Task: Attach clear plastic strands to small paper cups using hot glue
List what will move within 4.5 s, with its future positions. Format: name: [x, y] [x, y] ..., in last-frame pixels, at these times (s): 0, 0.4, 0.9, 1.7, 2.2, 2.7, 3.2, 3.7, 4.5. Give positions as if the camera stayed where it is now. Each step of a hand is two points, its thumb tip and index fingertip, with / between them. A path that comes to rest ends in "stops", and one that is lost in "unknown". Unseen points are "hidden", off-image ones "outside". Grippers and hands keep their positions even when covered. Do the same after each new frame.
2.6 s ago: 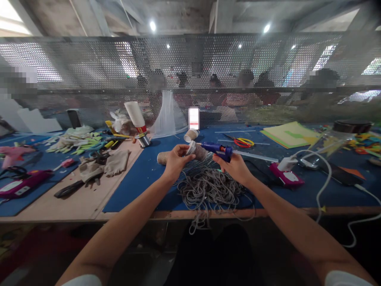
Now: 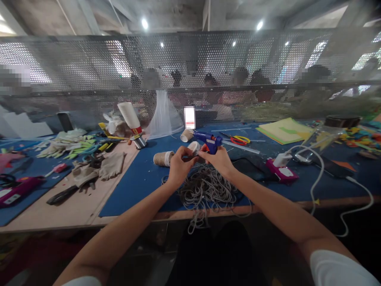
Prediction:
blue hot glue gun: [209, 141] [211, 141] [207, 152] [206, 152] [207, 151] [207, 151] [209, 149] [215, 143] hidden
left hand: [198, 157]/[191, 155] [194, 153]/[190, 154] [187, 149]/[183, 149] stops
right hand: [200, 152]/[202, 151] [203, 148]/[203, 150] [202, 158]/[208, 159] [202, 159]/[207, 159] [203, 159]/[208, 160] [203, 159]/[208, 160] [204, 156]/[206, 159] [214, 143]/[214, 152] unknown

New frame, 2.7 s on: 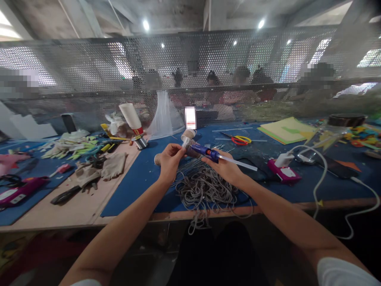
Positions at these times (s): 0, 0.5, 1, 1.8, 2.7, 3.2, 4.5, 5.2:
blue hot glue gun: [207, 152] [209, 150] [215, 143] hidden [232, 151] stops
left hand: [186, 149]/[182, 150] [187, 149]/[183, 150] [188, 149]/[184, 150] [187, 150]/[184, 149] [190, 151]/[185, 148] [193, 153]/[188, 150] [194, 155]/[189, 152] [195, 156]/[190, 153]
right hand: [203, 159]/[208, 160] [204, 157]/[207, 159] [214, 143]/[214, 152] unknown

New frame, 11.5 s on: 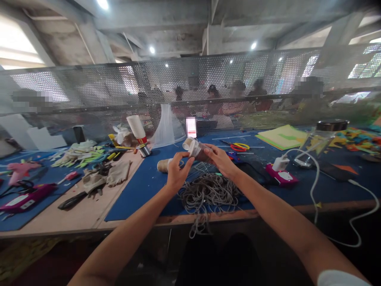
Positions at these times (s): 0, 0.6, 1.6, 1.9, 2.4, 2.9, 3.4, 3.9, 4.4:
paper cup wrapped in gray cord: [199, 152] [201, 153] [200, 152] [199, 153] [196, 154] [197, 156] [198, 159] stops
left hand: [192, 158]/[190, 156] [193, 159]/[192, 155] [194, 158]/[193, 158] [195, 159]/[194, 159] [197, 162]/[195, 161] stops
right hand: [205, 149]/[201, 145] [209, 146]/[199, 151] [202, 153]/[202, 146] [203, 152]/[201, 145] [206, 155]/[197, 152] [203, 157]/[197, 154] [203, 158]/[197, 156] [203, 159]/[199, 158] [203, 161]/[198, 160]

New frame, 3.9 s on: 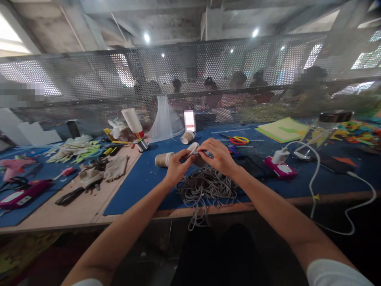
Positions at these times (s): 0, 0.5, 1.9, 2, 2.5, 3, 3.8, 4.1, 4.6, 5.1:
paper cup wrapped in gray cord: [197, 153] [197, 153] [193, 151] [193, 150] [195, 150] [195, 151] [195, 149] [195, 148] [197, 145] [198, 147]
left hand: [195, 156]/[195, 158] [195, 155]/[195, 156] [187, 149]/[188, 152] [187, 149]/[188, 151] [189, 151]/[191, 153] [189, 151]/[191, 151] [186, 149]/[186, 150] [187, 150]/[188, 149] [189, 151]/[187, 146] [192, 151]/[190, 149]
right hand: [201, 152]/[197, 152] [201, 155]/[196, 154] [201, 156]/[193, 152] [202, 155]/[194, 151] [204, 154]/[192, 147] [201, 155]/[191, 148] [202, 152]/[199, 140] [198, 150]/[200, 142] [206, 140]/[200, 146] [207, 141]/[194, 150]

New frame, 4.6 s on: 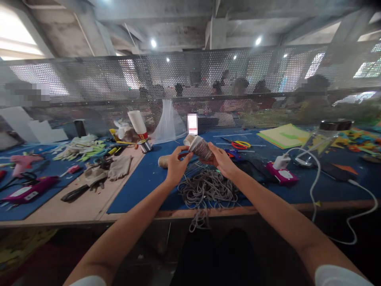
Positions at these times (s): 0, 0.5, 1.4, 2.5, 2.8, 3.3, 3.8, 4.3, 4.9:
paper cup wrapped in gray cord: [201, 148] [201, 150] [204, 152] [207, 154] [203, 154] [204, 149] stops
left hand: [193, 153]/[191, 148] [196, 154]/[193, 151] [194, 155]/[192, 153] [199, 163]/[199, 161] [191, 158]/[190, 155] [192, 149]/[192, 147] [192, 147]/[193, 145] [191, 150]/[192, 147] [189, 150]/[190, 148]
right hand: [209, 143]/[203, 149] [209, 144]/[197, 153] [210, 145]/[199, 155] [213, 145]/[205, 153] [209, 147]/[199, 156] [210, 145]/[200, 152] [210, 145]/[202, 151] [208, 147]/[201, 151] [205, 150]/[201, 151]

